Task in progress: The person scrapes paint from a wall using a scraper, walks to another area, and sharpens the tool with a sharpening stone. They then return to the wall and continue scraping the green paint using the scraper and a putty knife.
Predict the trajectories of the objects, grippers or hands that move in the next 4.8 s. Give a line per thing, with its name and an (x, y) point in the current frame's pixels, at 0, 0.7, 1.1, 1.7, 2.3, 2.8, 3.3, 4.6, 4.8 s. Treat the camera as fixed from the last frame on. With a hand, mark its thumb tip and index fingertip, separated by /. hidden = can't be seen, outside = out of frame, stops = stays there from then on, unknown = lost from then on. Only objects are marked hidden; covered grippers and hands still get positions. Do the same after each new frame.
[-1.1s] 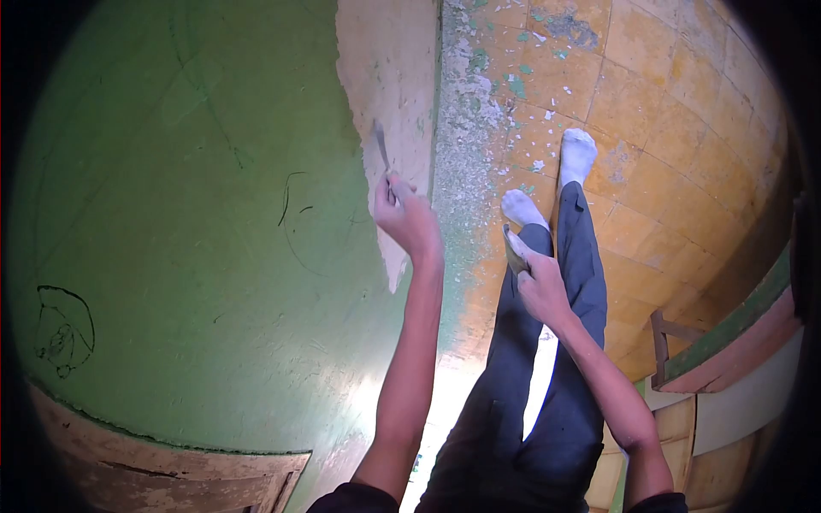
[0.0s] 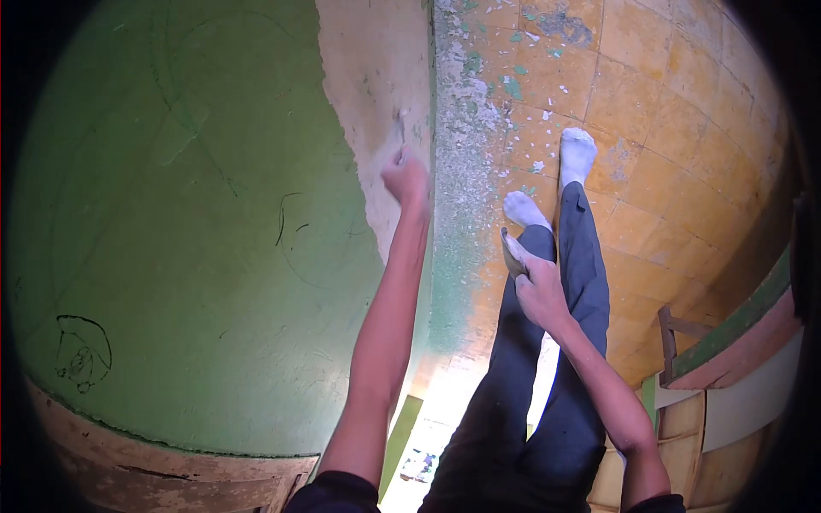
scraper with black and yellow handle: (399, 141) (411, 146) (419, 129) (419, 157) (396, 164) (390, 157) (331, 244) (397, 92) (391, 115)
wide dusty putty knife: (516, 255) (523, 240) (521, 240) (531, 247) (540, 251) (541, 236) (404, 65) (463, 239) (472, 245)
left hand: (405, 152)/(409, 156) (414, 151)/(413, 150) (422, 141)/(425, 145) (419, 163)/(423, 172) (408, 171)/(406, 166) (397, 157)/(391, 149) (340, 280)/(328, 244) (402, 106)/(409, 114) (407, 124)/(414, 129)
right hand: (529, 275)/(513, 237) (536, 265)/(520, 228) (535, 265)/(519, 229) (547, 271)/(530, 235) (554, 276)/(536, 241) (549, 260)/(534, 222) (409, 91)/(396, 70) (488, 261)/(459, 232) (496, 264)/(466, 235)

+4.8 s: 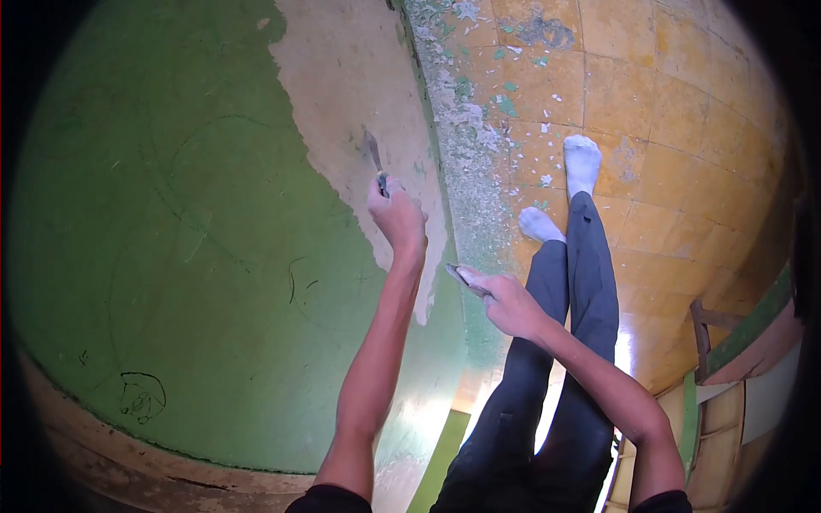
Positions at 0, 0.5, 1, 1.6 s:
scraper with black and yellow handle: (378, 169) (393, 146) (397, 133) (329, 231)
wide dusty putty knife: (470, 280) (492, 276) (503, 255) (355, 89)
left hand: (394, 175)/(402, 179) (402, 154)/(411, 158) (399, 143)/(400, 140) (328, 269)/(312, 234)
right hand: (494, 295)/(464, 271) (518, 296)/(489, 268) (521, 268)/(498, 240) (370, 115)/(356, 95)

